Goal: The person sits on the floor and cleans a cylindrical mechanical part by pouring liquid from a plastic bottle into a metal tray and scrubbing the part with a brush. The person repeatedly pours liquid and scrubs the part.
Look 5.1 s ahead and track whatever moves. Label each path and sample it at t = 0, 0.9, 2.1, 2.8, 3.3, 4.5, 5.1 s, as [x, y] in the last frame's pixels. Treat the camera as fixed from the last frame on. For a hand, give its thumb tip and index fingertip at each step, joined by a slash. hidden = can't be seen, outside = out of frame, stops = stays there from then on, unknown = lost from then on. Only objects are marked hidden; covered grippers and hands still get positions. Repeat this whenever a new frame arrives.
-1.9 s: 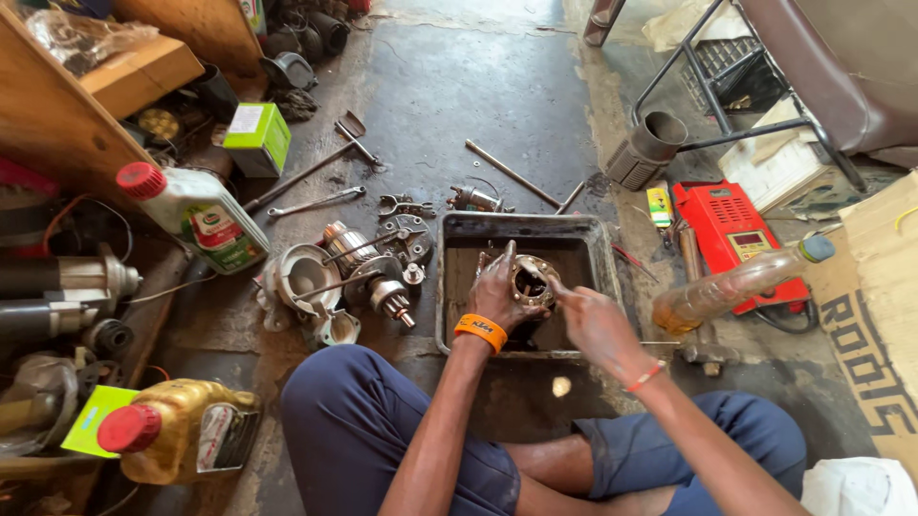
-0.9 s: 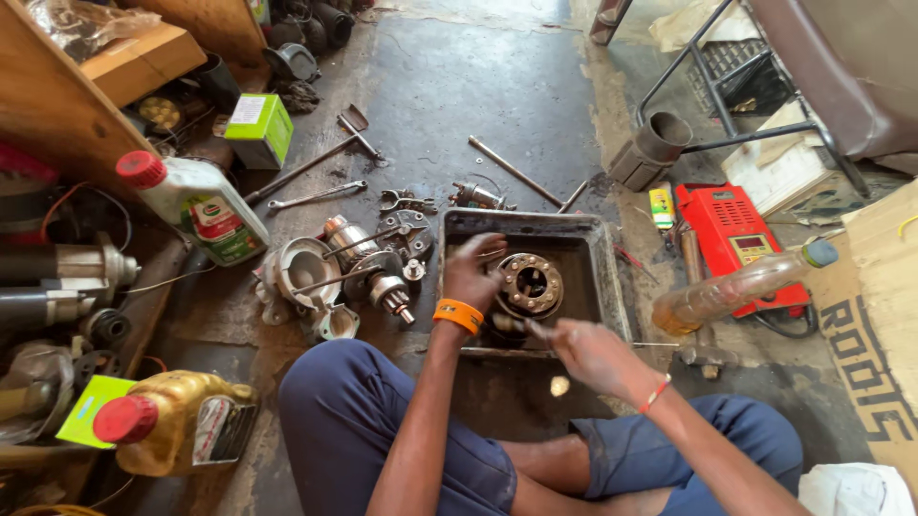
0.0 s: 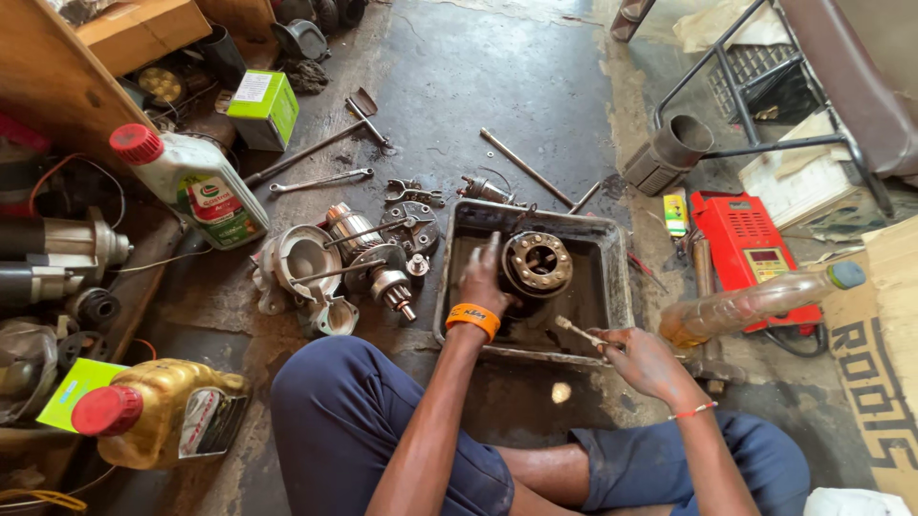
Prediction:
cream-colored toothbrush: [582, 334] [565, 317] [585, 272] [568, 285] [560, 289] [557, 282] [554, 291]
left hand: [515, 301]/[492, 233] [553, 306]/[514, 239] [561, 295]/[504, 235] [559, 297]/[518, 231] [560, 291]/[506, 232] [547, 301]/[529, 222] [545, 296]/[513, 231]
right hand: [607, 349]/[594, 334] [570, 328]/[565, 323] [591, 300]/[587, 284] [573, 313]/[568, 292] [570, 313]/[562, 306] [566, 307]/[556, 300] [561, 307]/[552, 316]

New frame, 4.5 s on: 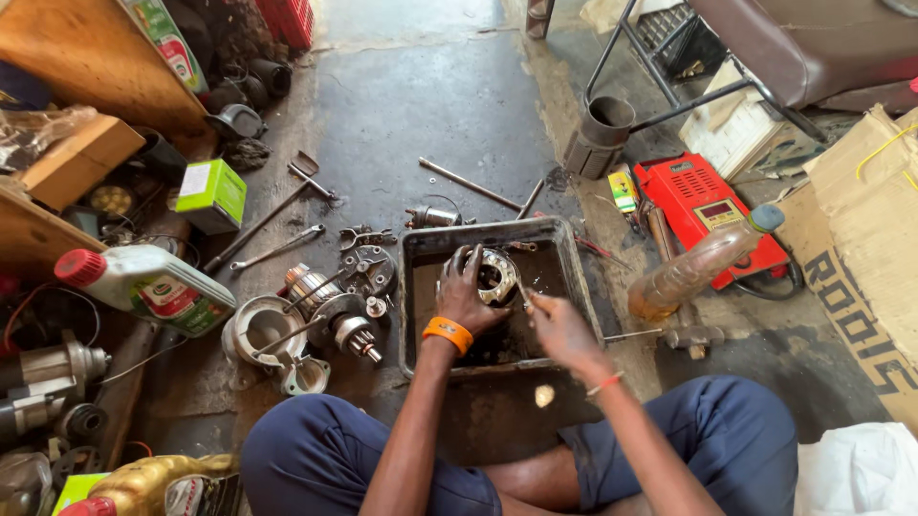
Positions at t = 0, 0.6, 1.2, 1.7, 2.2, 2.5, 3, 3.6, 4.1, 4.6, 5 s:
cylindrical metal motor housing: [493, 280] [488, 282] [489, 276] [491, 286] [490, 287] [487, 294] [481, 287] [480, 287] [473, 288] [481, 291] [486, 288]
cream-colored toothbrush: [522, 291] [524, 300] [522, 296] [520, 292] [520, 299] [519, 295] [516, 293] [521, 318] [509, 314] [516, 307] [517, 298]
left hand: [513, 312]/[476, 242] [512, 307]/[466, 254] [518, 301]/[469, 248] [491, 326]/[490, 258] [513, 316]/[475, 255] [497, 333]/[493, 270] [498, 329]/[485, 258] [507, 305]/[461, 255] [490, 321]/[451, 246] [481, 327]/[474, 255] [508, 320]/[464, 250]
right hand: [535, 312]/[526, 308] [533, 313]/[528, 324] [534, 314]/[529, 311] [531, 311]/[520, 311] [526, 312]/[520, 299] [534, 314]/[525, 302] [525, 305]/[520, 293] [527, 328]/[521, 328] [515, 321]/[507, 317] [523, 319]/[520, 317] [530, 314]/[521, 311]

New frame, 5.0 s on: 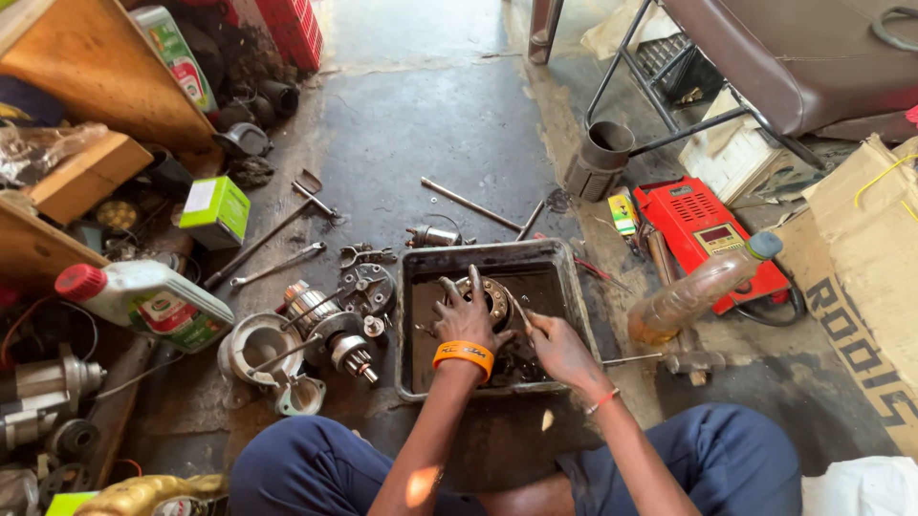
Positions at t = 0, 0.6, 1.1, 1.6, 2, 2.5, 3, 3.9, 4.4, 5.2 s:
cream-colored toothbrush: [521, 315] [521, 321] [519, 317] [517, 310] [521, 314] [571, 357] [583, 365] [589, 369] stops
left hand: [511, 338]/[468, 267] [508, 342]/[484, 263] [496, 344]/[505, 279] [503, 344]/[504, 282] [514, 342]/[468, 280] [528, 347]/[467, 282] [525, 341]/[454, 292] [524, 335]/[459, 288] stops
right hand: [533, 332]/[524, 329] [528, 330]/[520, 320] [530, 333]/[519, 324] [526, 327]/[520, 316] [528, 329]/[522, 314] [582, 375]/[587, 348] [607, 392]/[613, 373] [812, 232]/[788, 233] [782, 216]/[793, 223] [758, 252]/[743, 259]

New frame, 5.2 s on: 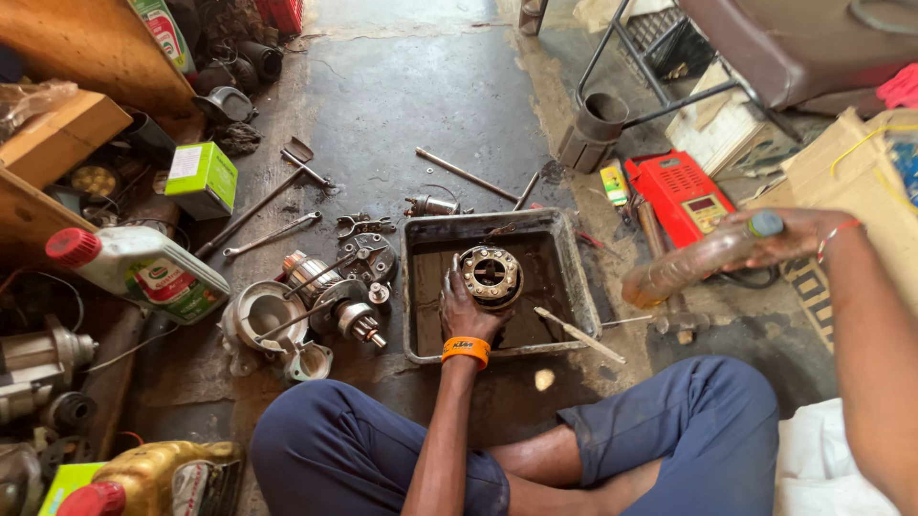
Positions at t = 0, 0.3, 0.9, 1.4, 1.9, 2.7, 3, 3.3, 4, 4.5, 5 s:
clear plastic bottle with blue cap: [699, 261] [709, 281] [697, 279] [721, 264] [739, 139] [697, 171] [714, 161] [733, 159] [723, 171] [680, 184] [666, 182]
left hand: [514, 308]/[452, 257] [514, 309]/[451, 259] [515, 310]/[454, 258] [517, 300]/[459, 249] [512, 293]/[479, 244] [508, 293]/[491, 254] [504, 296]/[488, 264] [511, 298]/[483, 263] [501, 294]/[494, 256] [467, 279]/[465, 260] [468, 279]/[461, 261]
right hand: [735, 221]/[720, 229] [729, 250]/[721, 279] [738, 283]/[707, 273] [730, 279]/[696, 267] [672, 204]/[701, 160] [609, 233]/[631, 206] [617, 229]/[635, 202] [629, 228]/[649, 194] [620, 232]/[644, 198] [624, 226]/[668, 193] [637, 229]/[675, 184]

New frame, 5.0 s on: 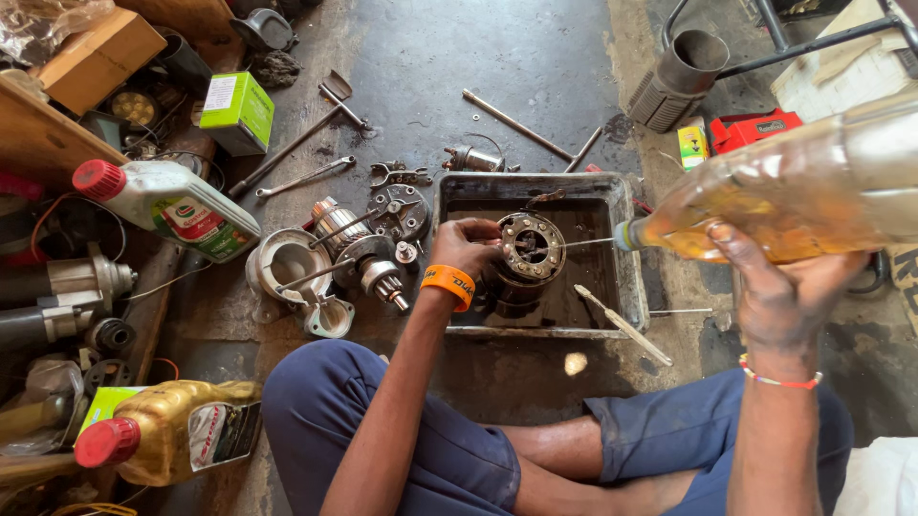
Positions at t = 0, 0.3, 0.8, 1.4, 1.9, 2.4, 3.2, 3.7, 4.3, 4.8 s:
clear plastic bottle with blue cap: [803, 186] [803, 190] [820, 193] [802, 187] [812, 194] [818, 193] [824, 183] [803, 188] [790, 192] [783, 197]
left hand: [507, 250]/[501, 229] [517, 261]/[502, 235] [533, 268]/[498, 220] [543, 277]/[537, 242] [569, 275]/[542, 215] [566, 271]/[537, 212] [572, 305]/[522, 248] [576, 310]/[540, 244] [496, 243]/[489, 221] [500, 243]/[503, 232]
right hand: [726, 226]/[792, 172] [725, 224]/[793, 176] [754, 231]/[804, 178] [787, 209]/[775, 200] [808, 213]/[791, 195] [809, 216]/[794, 194] [774, 217]/[774, 194] [700, 231]/[763, 194] [713, 227]/[794, 186] [721, 226]/[807, 190]

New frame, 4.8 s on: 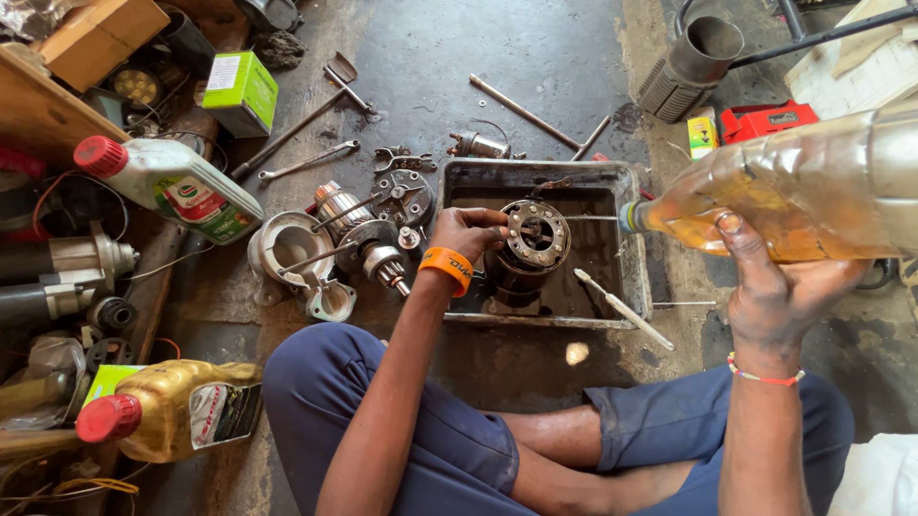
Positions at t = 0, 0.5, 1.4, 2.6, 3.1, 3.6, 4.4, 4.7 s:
clear plastic bottle with blue cap: [803, 188] [806, 186] [837, 187] [826, 175] [839, 173] [873, 164] [821, 206] outside
left hand: [505, 232]/[507, 220] [505, 237]/[507, 218] [515, 245]/[505, 219] [525, 233]/[505, 217] [539, 242]/[505, 218] [540, 234]/[505, 216] [544, 229]/[524, 204] [542, 231]/[539, 209]
right hand: [735, 217]/[829, 180] [740, 219]/[803, 175] [800, 211]/[854, 178] [764, 204]/[842, 154] [772, 213]/[831, 167] [769, 210]/[808, 165] [791, 228]/[779, 213] [793, 218]/[840, 176]

